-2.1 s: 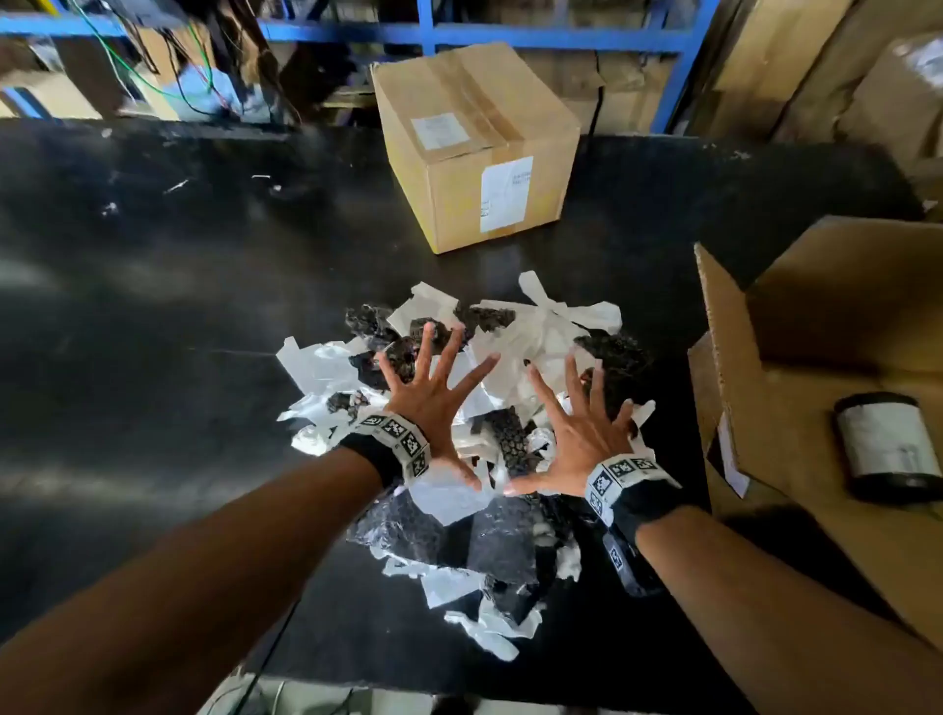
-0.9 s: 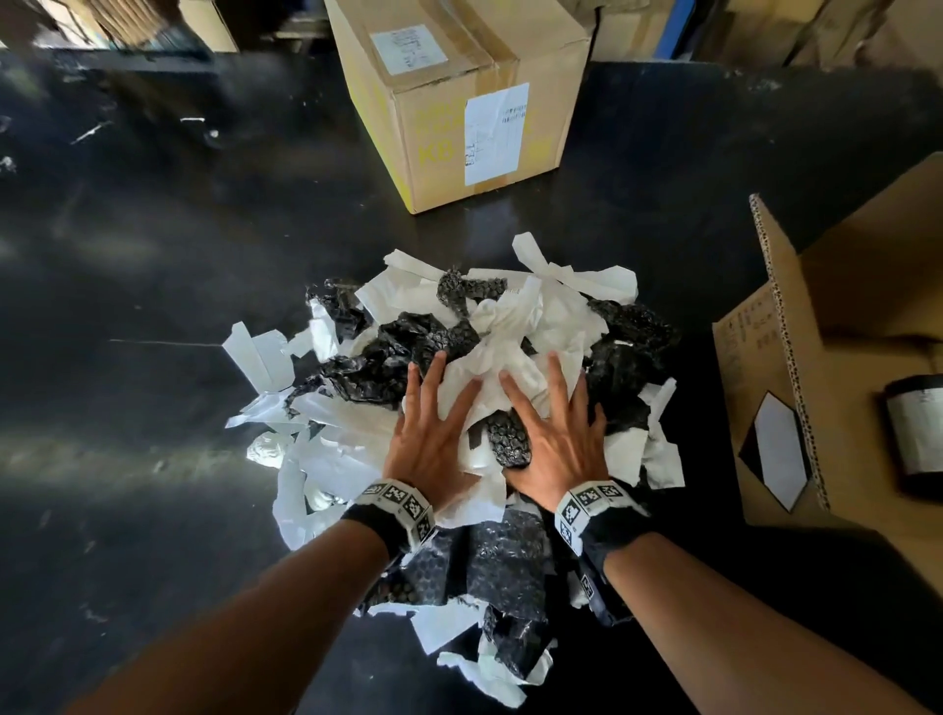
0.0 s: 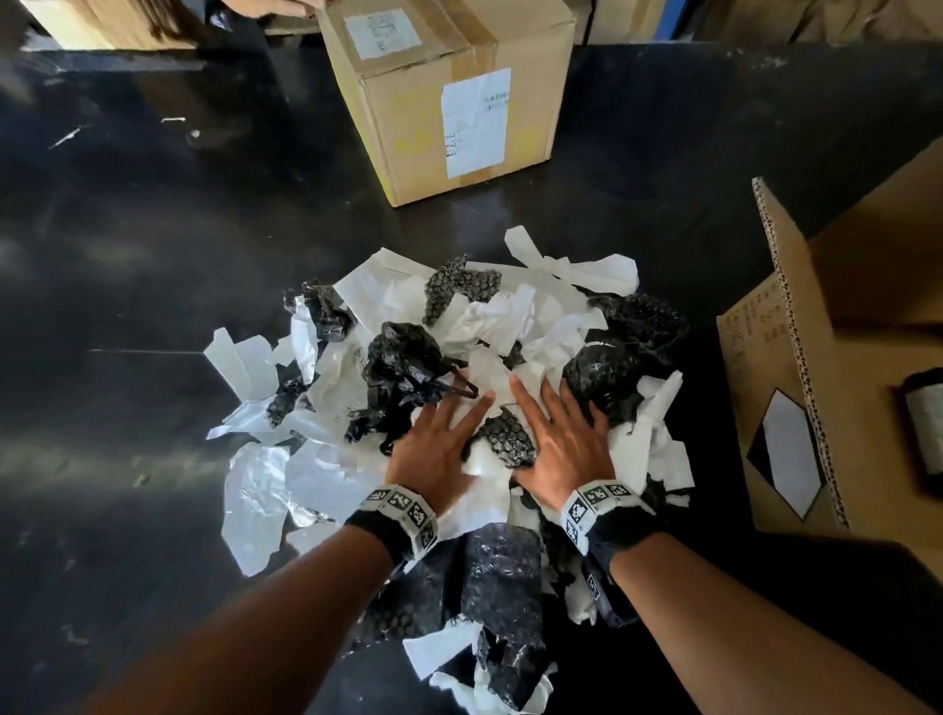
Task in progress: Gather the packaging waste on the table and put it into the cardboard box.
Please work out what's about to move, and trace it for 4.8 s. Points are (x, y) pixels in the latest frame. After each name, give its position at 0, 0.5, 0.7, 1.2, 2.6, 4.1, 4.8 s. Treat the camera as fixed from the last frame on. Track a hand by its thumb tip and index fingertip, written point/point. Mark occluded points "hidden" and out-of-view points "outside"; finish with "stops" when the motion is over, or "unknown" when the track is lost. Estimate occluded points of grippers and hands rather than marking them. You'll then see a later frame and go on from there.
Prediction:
bunch of crumpled black plastic and white paper scraps: (483, 398) (483, 402) (487, 401) (481, 409) (481, 405) outside outside
left hand: (480, 479)/(490, 389) (484, 502)/(501, 409) (512, 505)/(507, 407) (488, 480)/(460, 358) (437, 451)/(460, 392) outside outside
right hand: (504, 470)/(520, 373) (506, 466)/(519, 384) (507, 468)/(517, 379) (496, 476)/(516, 368) (543, 432)/(500, 386) outside outside

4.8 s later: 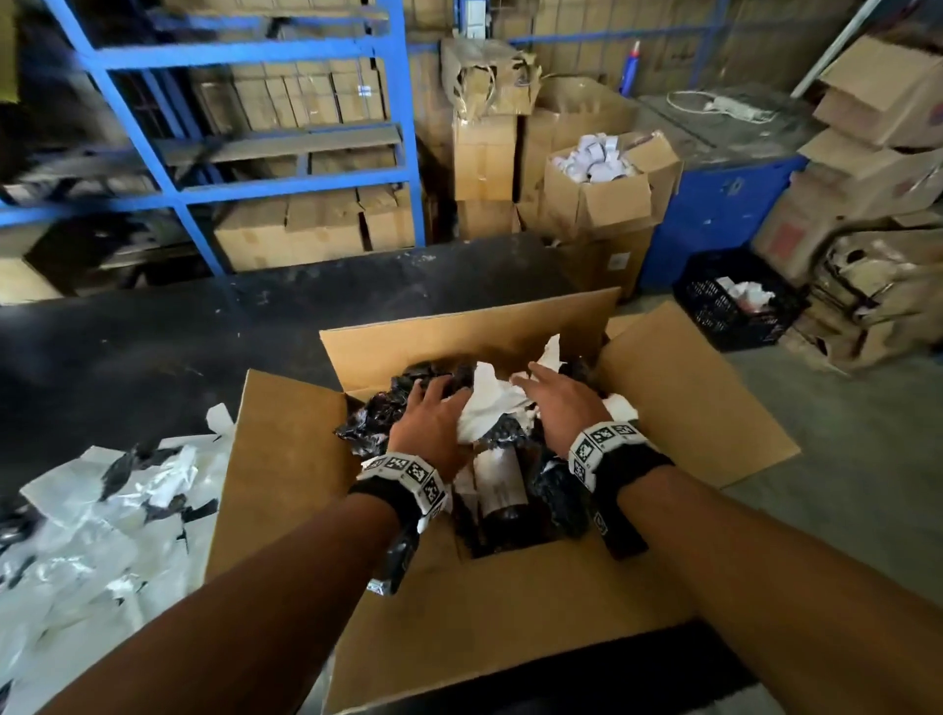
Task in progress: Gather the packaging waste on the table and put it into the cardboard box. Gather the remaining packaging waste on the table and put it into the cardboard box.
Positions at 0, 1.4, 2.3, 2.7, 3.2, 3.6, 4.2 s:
bunch of crumpled black plastic and white paper scraps: (494, 423) (494, 472) (455, 480) stops
bunch of black bubble wrap and white paper: outside outside outside outside outside (72, 704) (61, 686)
left hand: (474, 449)/(470, 388) (458, 518)/(460, 428) (345, 461)/(340, 339) (5, 608)/outside outside outside/(53, 602) outside/(36, 622)
right hand: (549, 408)/(514, 373) (551, 498)/(516, 408) (361, 414)/(370, 341) outside/(12, 440) outside/(160, 590) outside/(102, 588) outside/(77, 631)

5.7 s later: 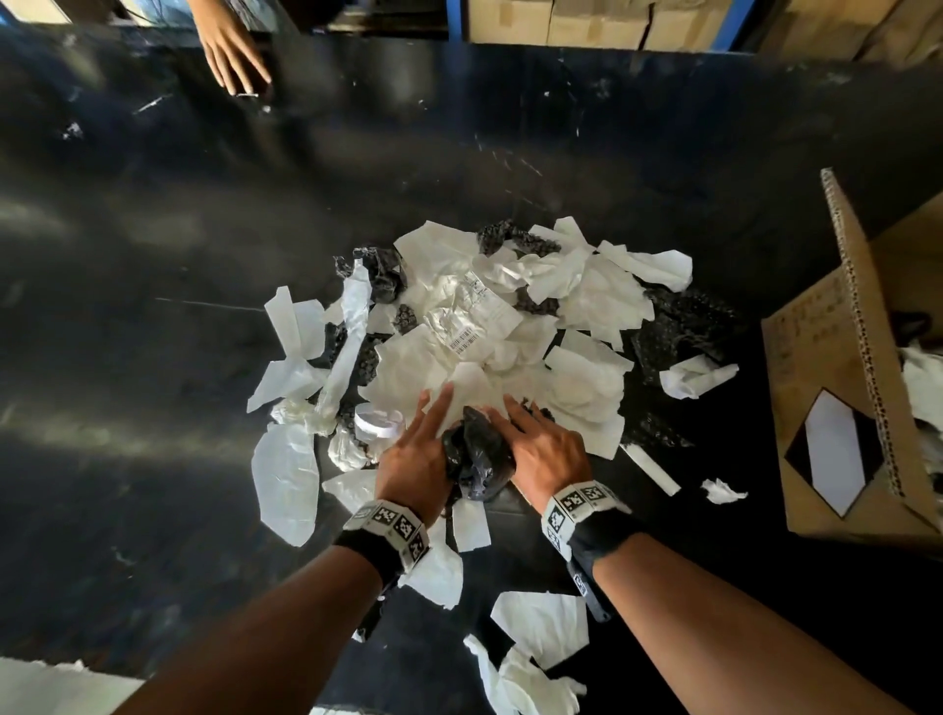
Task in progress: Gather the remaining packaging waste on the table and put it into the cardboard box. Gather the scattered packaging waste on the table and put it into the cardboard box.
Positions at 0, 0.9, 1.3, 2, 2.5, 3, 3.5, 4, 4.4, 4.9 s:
bunch of black bubble wrap and white paper: (474, 435) (615, 115) hidden outside outside outside outside outside outside outside
left hand: (444, 456)/(462, 424) (569, 228)/(646, 51) unknown
right hand: (511, 471)/(489, 419) (700, 203)/(736, 49) unknown

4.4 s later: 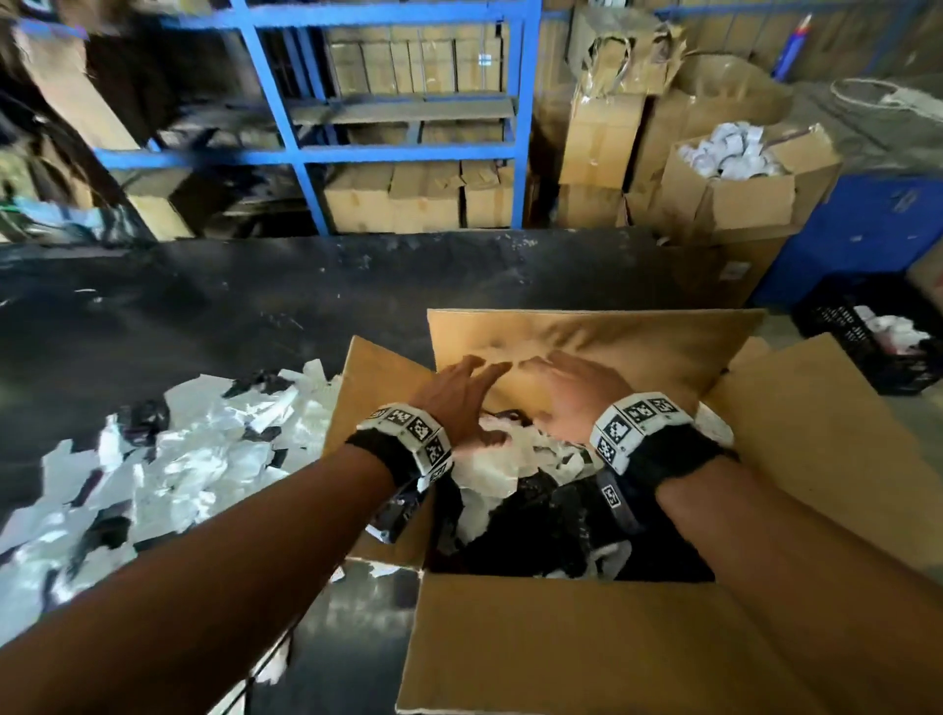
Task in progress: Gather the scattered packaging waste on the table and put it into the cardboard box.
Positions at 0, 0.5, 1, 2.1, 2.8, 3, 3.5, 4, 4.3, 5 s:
bunch of white paper scraps with black bits: (199, 464) (199, 464) (188, 448) (186, 459) (207, 467) (203, 465) (125, 417) (74, 286) (328, 288) (604, 492)
left hand: (509, 440)/(507, 361) (167, 451)/(153, 387) (114, 457)/(76, 428) (168, 513)/(198, 412) (183, 498)/(198, 444) (179, 494)/(197, 445) (101, 477)/(121, 416) (72, 358)/(97, 278) (316, 343)/(339, 257) (597, 524)/(588, 396)
right hand: (537, 417)/(523, 366) (167, 405)/(174, 369) (211, 421)/(280, 376) (174, 502)/(203, 403) (232, 488)/(222, 450) (232, 478)/(217, 454) (165, 444)/(141, 415) (163, 320)/(119, 272) (392, 310)/(355, 252) (633, 524)/(611, 403)

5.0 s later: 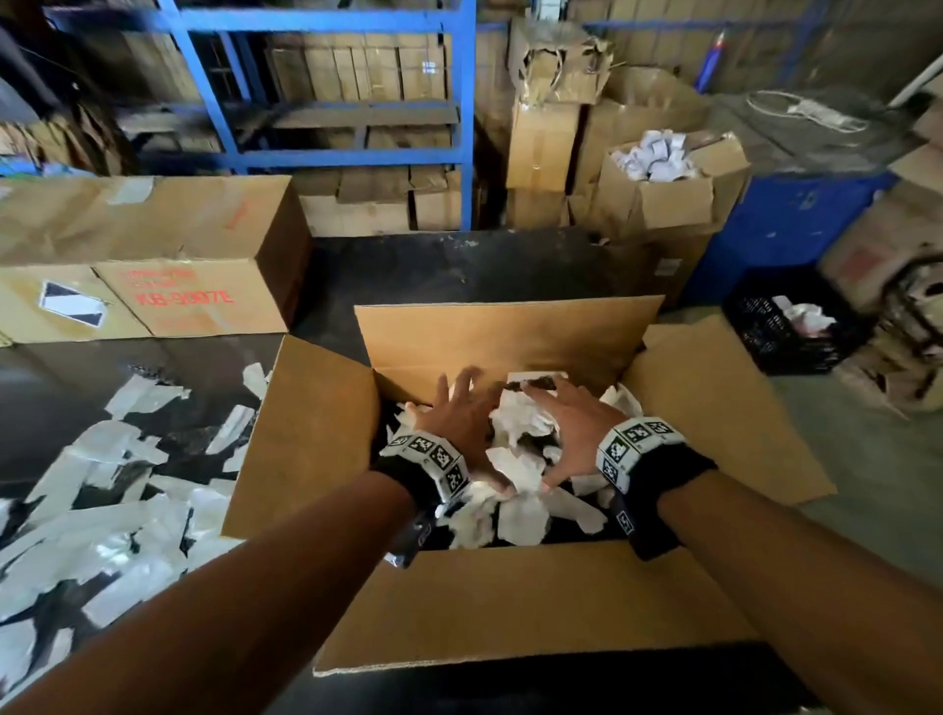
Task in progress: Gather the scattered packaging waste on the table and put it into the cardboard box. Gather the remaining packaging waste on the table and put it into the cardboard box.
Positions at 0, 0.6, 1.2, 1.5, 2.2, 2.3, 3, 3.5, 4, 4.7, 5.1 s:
bunch of white paper scraps with black bits: (516, 464) (508, 463) (501, 471) (508, 474) (465, 470) stops
bunch of white paper strips and bubble wrap bits: (111, 509) (111, 509) (111, 509) (111, 509) (111, 509) (111, 509) (111, 509) (111, 509) (155, 483) (106, 512) (135, 517)
left hand: (511, 494)/(504, 380) (481, 513)/(482, 417) (480, 497)/(485, 395) (496, 532)/(494, 425) (465, 452)/(467, 384) (432, 421)/(430, 362) (39, 447)/(38, 405) (135, 414)/(133, 384) (189, 407)/(185, 378) (135, 454)/(151, 431) (195, 456)/(204, 429)
right hand: (545, 493)/(527, 385) (545, 509)/(529, 416) (573, 489)/(533, 380) (568, 498)/(528, 424) (521, 422)/(518, 398) (474, 397)/(475, 375) (79, 439)/(111, 409) (208, 414)/(240, 380) (224, 410)/(258, 382) (212, 462)/(248, 436) (223, 480)/(268, 459)

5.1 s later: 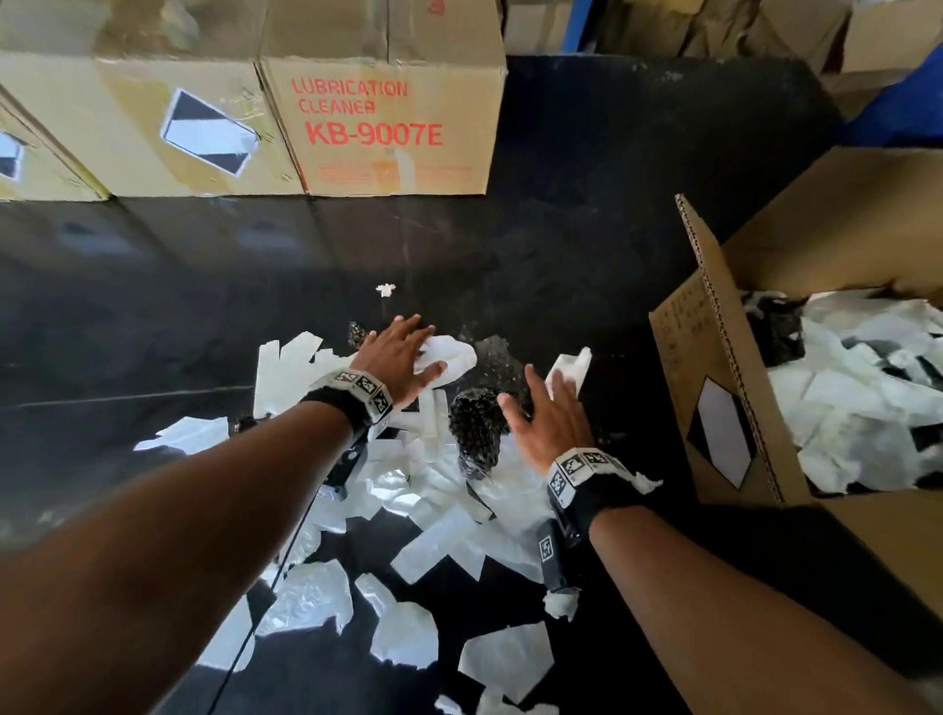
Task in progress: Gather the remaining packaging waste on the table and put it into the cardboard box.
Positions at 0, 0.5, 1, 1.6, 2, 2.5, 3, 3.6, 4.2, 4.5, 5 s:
bunch of white paper strips and bubble wrap bits: (435, 442) (359, 466) (372, 504) (389, 486) (379, 491) (364, 483) (377, 444) (378, 449) (381, 442) (356, 429) hidden
left hand: (443, 362)/(430, 325) (283, 434)/(228, 400) (371, 518)/(318, 437) (395, 586)/(350, 505) outside/(414, 564) (398, 579)/(337, 460) (382, 478)/(387, 380) (383, 524)/(383, 439) (343, 488)/(388, 442) (298, 498)/(356, 427) (428, 238)/(569, 80)
right hand: (505, 393)/(533, 366) (451, 436)/(496, 376) (423, 581)/(441, 442) (437, 614)/(416, 497) (488, 607)/(463, 461) (461, 585)/(433, 423) (407, 561)/(389, 409) (420, 490)/(399, 416) (439, 470)/(405, 440) (415, 456)/(372, 416) (672, 198)/(608, 66)

